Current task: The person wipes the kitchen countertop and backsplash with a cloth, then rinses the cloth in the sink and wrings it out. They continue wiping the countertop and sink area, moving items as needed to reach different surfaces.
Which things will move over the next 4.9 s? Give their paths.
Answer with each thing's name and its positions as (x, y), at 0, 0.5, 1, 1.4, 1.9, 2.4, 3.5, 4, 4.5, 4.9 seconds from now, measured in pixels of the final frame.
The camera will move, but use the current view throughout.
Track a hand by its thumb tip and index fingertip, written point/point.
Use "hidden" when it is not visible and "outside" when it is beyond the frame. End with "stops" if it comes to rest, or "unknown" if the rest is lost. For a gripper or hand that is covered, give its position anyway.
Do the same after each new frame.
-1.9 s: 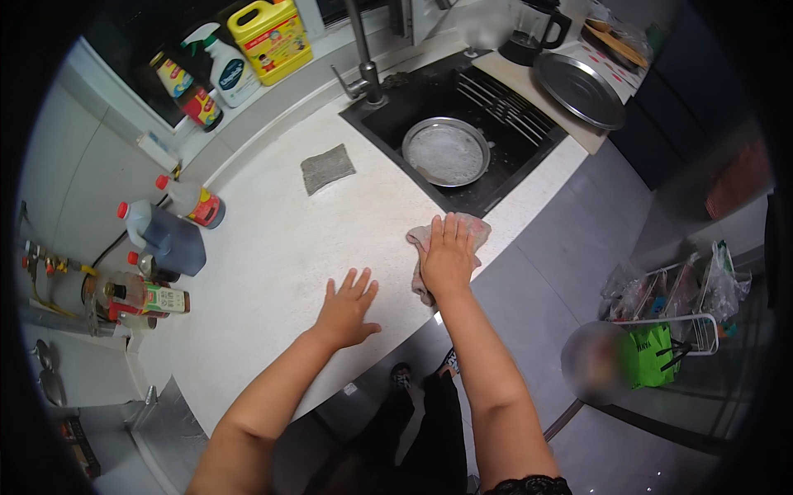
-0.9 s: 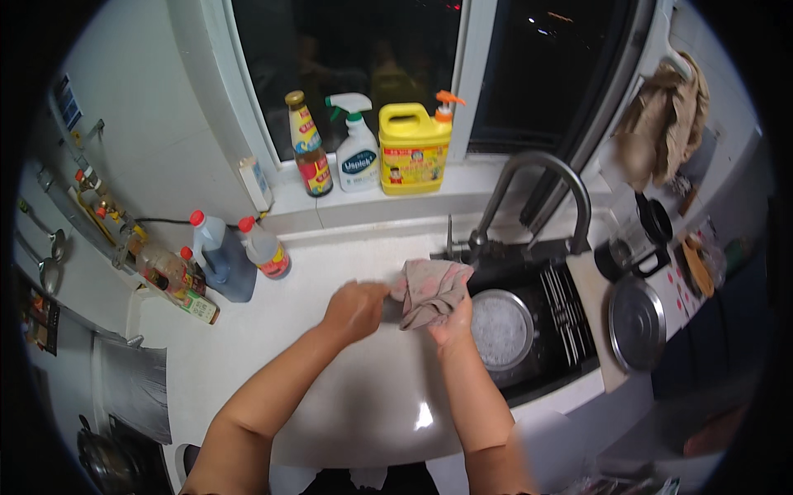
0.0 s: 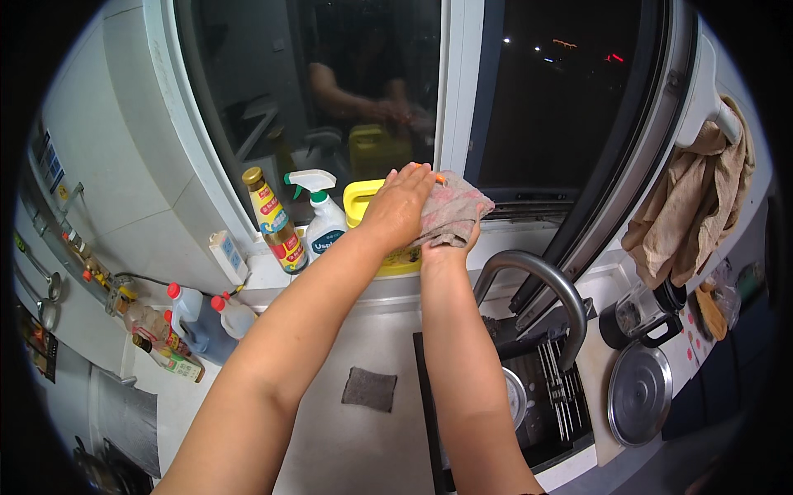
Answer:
gray cloth with pink pattern: (454, 210) (430, 268) outside outside outside (538, 484) (544, 479) outside outside (547, 481)
left hand: (411, 209)/(431, 172) (383, 211)/(418, 172) (401, 490)/(422, 479) (422, 481)/(435, 465) (426, 482)/(442, 469) (426, 484)/(443, 471) (420, 492)/(436, 475) (416, 494)/(435, 480) (482, 492)/(503, 486) (501, 485)/(520, 484)
right hand: (484, 203)/(455, 178) (474, 255)/(446, 224) outside outside outside (537, 484)/(553, 478) (542, 477)/(551, 471) outside outside/(520, 489) (534, 484)/(551, 477)

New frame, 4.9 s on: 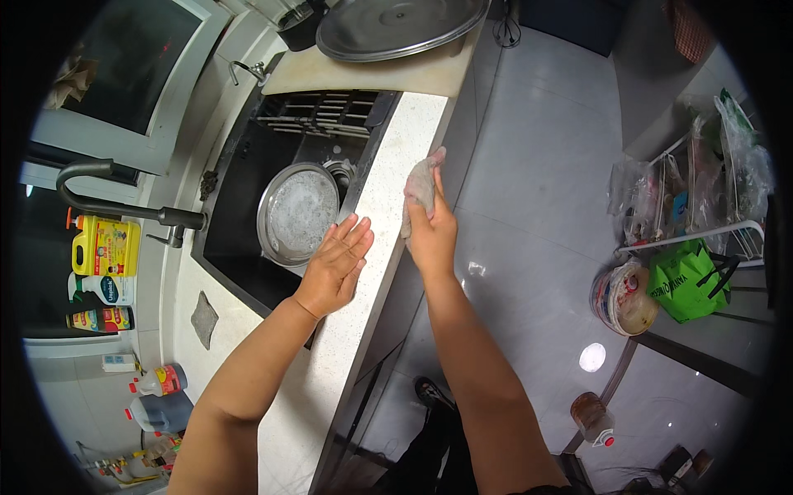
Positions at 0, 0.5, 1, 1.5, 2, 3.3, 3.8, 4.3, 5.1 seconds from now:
gray cloth with pink pattern: (423, 189) (418, 194) (428, 179) (399, 263) (397, 219) (421, 121) (417, 131) (416, 127) (408, 198)
left hand: (358, 260)/(373, 234) (357, 261)/(372, 234) (358, 260)/(374, 234) (356, 263)/(370, 237) (352, 266)/(366, 241) (377, 263)/(384, 237) (375, 264)/(384, 238) (374, 263)/(381, 237) (358, 268)/(368, 243)
right hand: (407, 211)/(427, 180) (404, 218)/(425, 187) (412, 195)/(431, 166) (383, 270)/(400, 236) (385, 214)/(418, 193) (402, 145)/(408, 119) (408, 150)/(406, 129) (398, 151)/(400, 121) (412, 178)/(426, 159)

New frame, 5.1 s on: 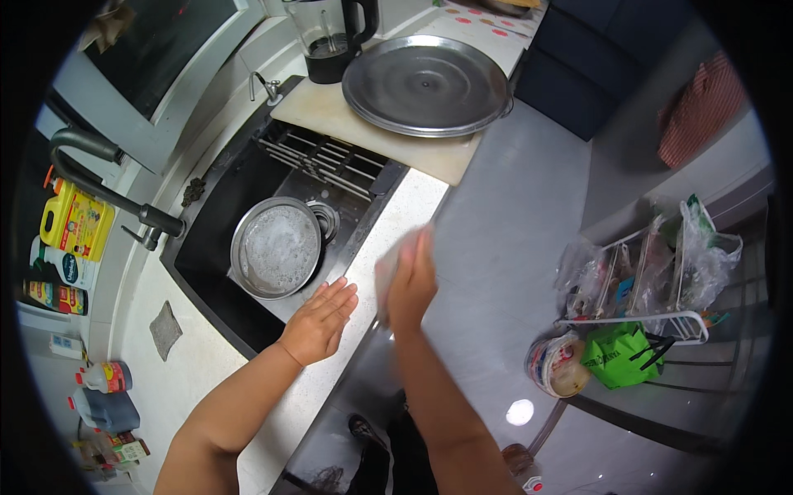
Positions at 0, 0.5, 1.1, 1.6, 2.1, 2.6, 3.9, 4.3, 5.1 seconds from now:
gray cloth with pink pattern: (399, 266) (394, 269) (406, 259) (399, 275) (392, 297) (337, 378) (413, 275) (411, 272) (420, 260)
left hand: (342, 319)/(357, 299) (339, 317)/(357, 295) (340, 317)/(359, 294) (342, 315)/(359, 292) (325, 345)/(335, 325) (326, 352)/(329, 326) (351, 347)/(342, 302) unknown
right hand: (407, 250)/(421, 234) (395, 249)/(424, 230) (413, 248)/(425, 227) (400, 276)/(410, 255) (394, 290)/(408, 268) (341, 363)/(358, 343) (412, 268)/(428, 255) (408, 266)/(426, 253) (417, 253)/(433, 243)

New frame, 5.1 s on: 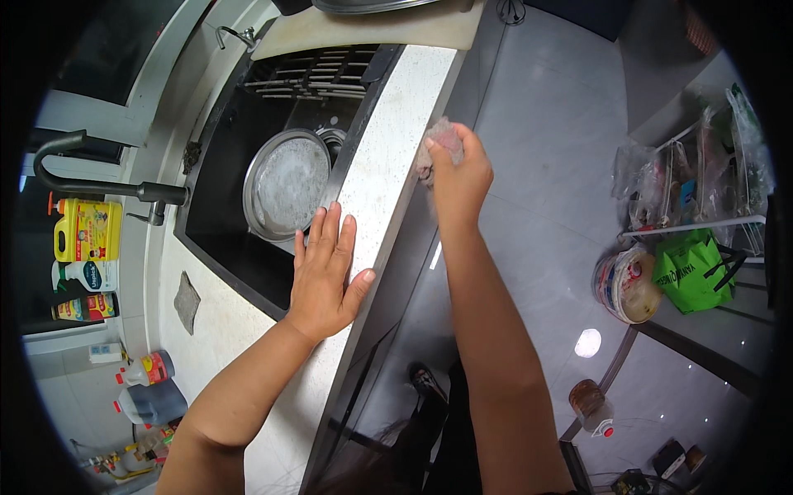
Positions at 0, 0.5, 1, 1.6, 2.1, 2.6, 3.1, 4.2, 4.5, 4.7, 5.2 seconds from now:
gray cloth with pink pattern: (440, 151) (426, 170) (430, 139) (412, 160) (407, 174) (400, 196) (426, 144) (348, 341) (361, 291) (322, 393) (320, 372)
right hand: (433, 143)/(452, 129) (418, 168)/(436, 152) (447, 128)/(451, 121) (401, 176)/(425, 146) (398, 184)/(421, 164) (403, 200)/(420, 180) (427, 147)/(441, 132) (333, 346)/(358, 322) (353, 302)/(363, 276) (316, 406)/(313, 390) (310, 383)/(305, 363)

